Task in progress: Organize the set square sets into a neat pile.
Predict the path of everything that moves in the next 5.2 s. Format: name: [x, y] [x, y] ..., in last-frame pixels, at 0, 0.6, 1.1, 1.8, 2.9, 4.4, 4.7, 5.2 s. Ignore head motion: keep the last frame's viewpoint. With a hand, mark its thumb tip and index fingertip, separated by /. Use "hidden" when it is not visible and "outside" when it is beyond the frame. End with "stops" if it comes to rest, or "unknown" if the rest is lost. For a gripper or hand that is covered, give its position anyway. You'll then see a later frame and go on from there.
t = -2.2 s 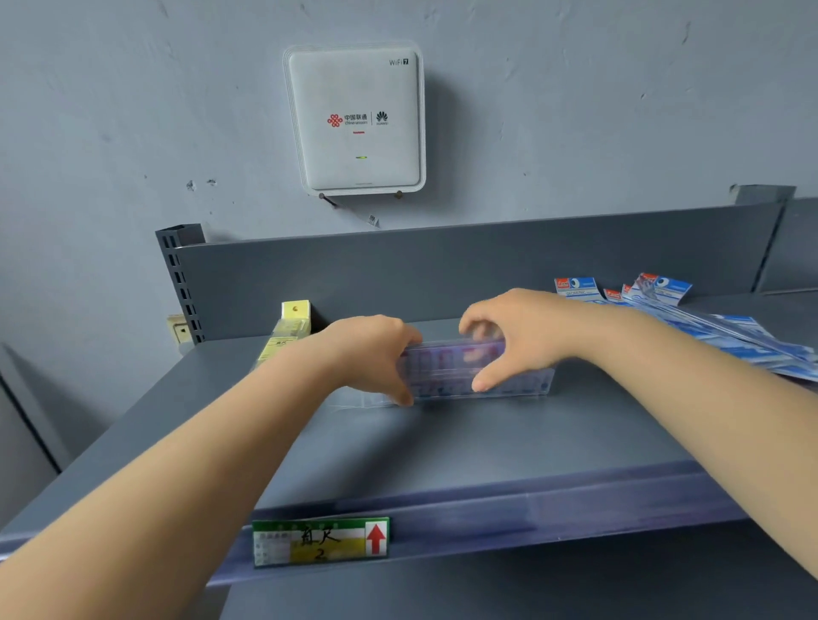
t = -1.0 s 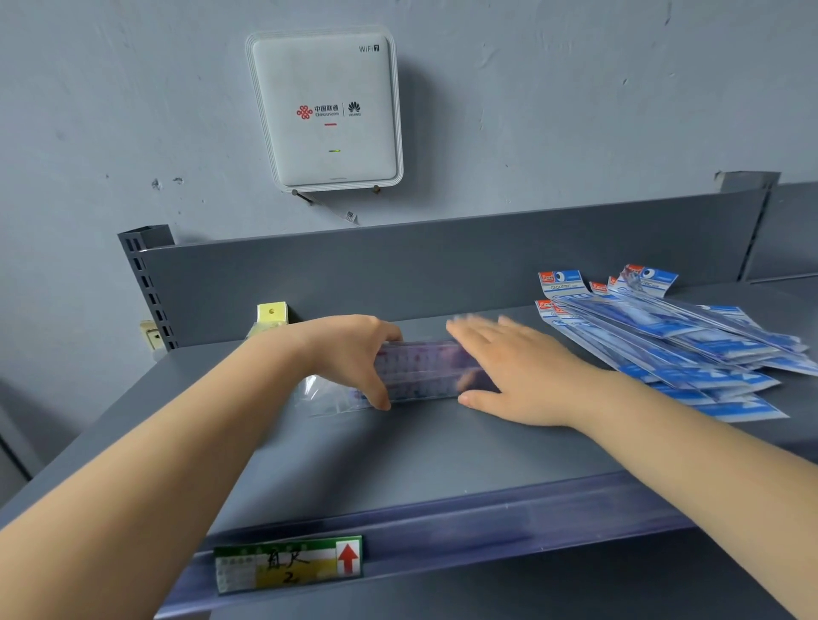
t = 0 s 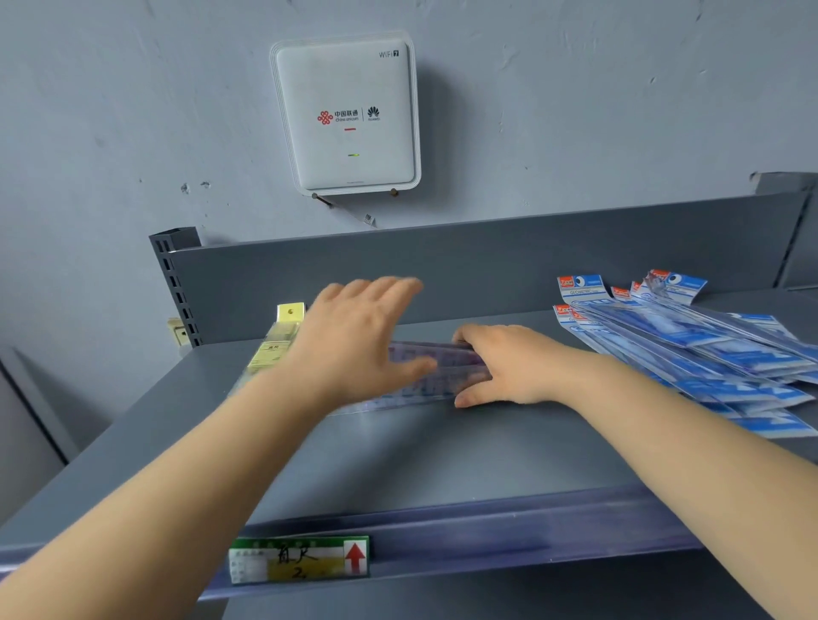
stack of purple rulers in clear sleeves: [428, 373] [429, 377] [420, 375] [426, 375] [393, 322] [401, 319] [405, 354] [406, 355]
left hand: [441, 361]/[420, 287] [421, 391]/[416, 326] [423, 391]/[416, 340] [426, 388]/[420, 332] [364, 306]/[333, 245] [408, 333]/[415, 316] [406, 340]/[408, 367] [400, 313]/[437, 325]
right hand: [448, 398]/[455, 347] [449, 400]/[452, 347] [428, 387]/[420, 323] [471, 381]/[467, 313] [415, 341]/[415, 306] [421, 330]/[394, 316] [419, 334]/[427, 374] [423, 320]/[395, 334]

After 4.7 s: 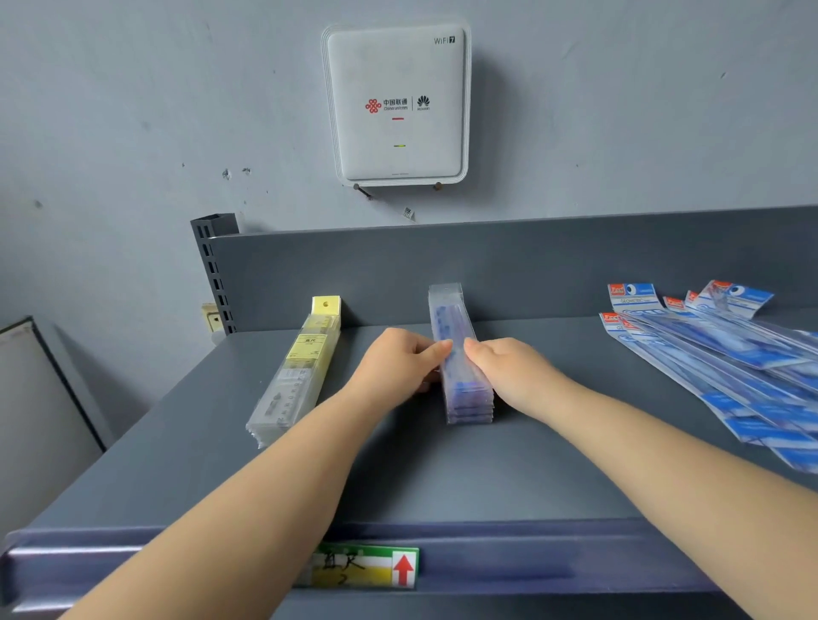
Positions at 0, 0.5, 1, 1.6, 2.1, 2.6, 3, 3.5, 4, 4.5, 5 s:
stack of purple rulers in clear sleeves: [460, 358] [463, 360] [602, 342] stops
bunch of blue set square packs: [726, 364] [726, 364] [726, 364] [726, 364] [729, 374] [731, 374] [751, 374] [737, 371] [720, 367] [733, 371] [745, 381]
left hand: [449, 341]/[448, 369] [445, 312]/[481, 327] [561, 293]/[553, 254] [697, 334]/[666, 330] [689, 317]/[673, 325] [699, 317]/[652, 315] [753, 331]/[730, 322] [690, 306]/[675, 342] [687, 324]/[677, 343] [729, 353]/[712, 351] [740, 328]/[732, 338]
right hand: [464, 336]/[468, 377] [468, 321]/[436, 334] [589, 287]/[576, 258] outside/[809, 330] outside/[806, 325] outside outside outside [800, 337]/[769, 341] [808, 365]/[793, 353] [808, 359]/[805, 366]

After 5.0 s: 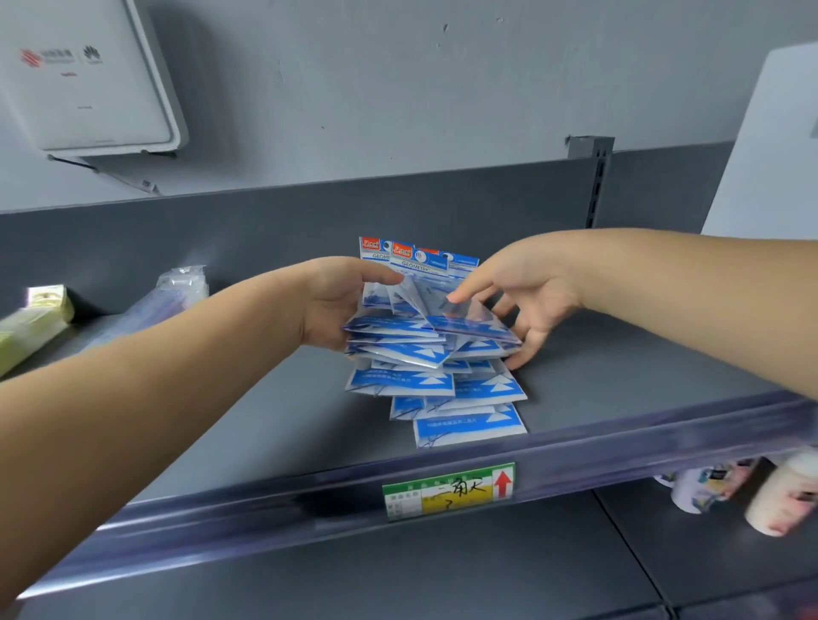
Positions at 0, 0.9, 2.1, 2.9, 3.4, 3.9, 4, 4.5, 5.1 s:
bunch of blue set square packs: [429, 339] [432, 320] [403, 209] [416, 256] [418, 248] [418, 262] [415, 254] [423, 259] [425, 253]
left hand: [403, 289]/[415, 299] [429, 300]/[416, 301] [414, 224]/[309, 115] [414, 241]/[345, 158] [430, 249]/[389, 183] [426, 267]/[374, 191] [427, 265]/[371, 190] [431, 271]/[397, 204] [410, 234]/[366, 177]
right hand: [450, 314]/[465, 320] [436, 306]/[438, 313] [402, 246]/[444, 162] [404, 280]/[475, 174] [404, 300]/[435, 197] [396, 298]/[456, 189] [394, 293]/[454, 185] [411, 330]/[447, 214] [408, 288]/[463, 177]

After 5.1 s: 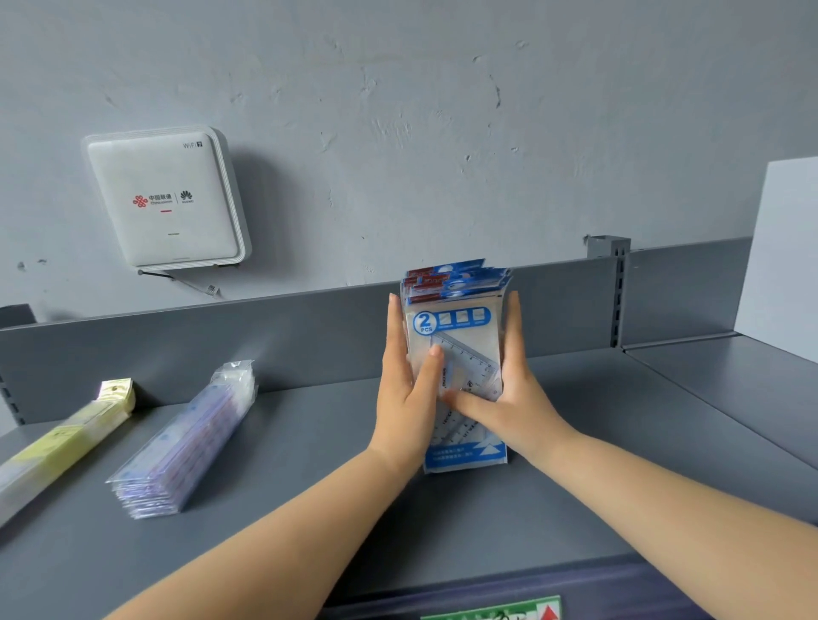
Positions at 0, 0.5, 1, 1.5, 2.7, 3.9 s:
bunch of blue set square packs: [458, 368] [458, 373] [458, 370] [453, 367] [439, 380] [438, 381]
left hand: [442, 344]/[403, 292] [450, 347]/[407, 298] [465, 383]/[431, 313] [448, 391]/[426, 333] [407, 330]/[421, 344] [400, 337]/[425, 354]
right hand: [441, 391]/[489, 290] [442, 395]/[498, 295] [446, 421]/[464, 317] [453, 427]/[473, 322] [440, 333]/[427, 349] [453, 336]/[438, 344]

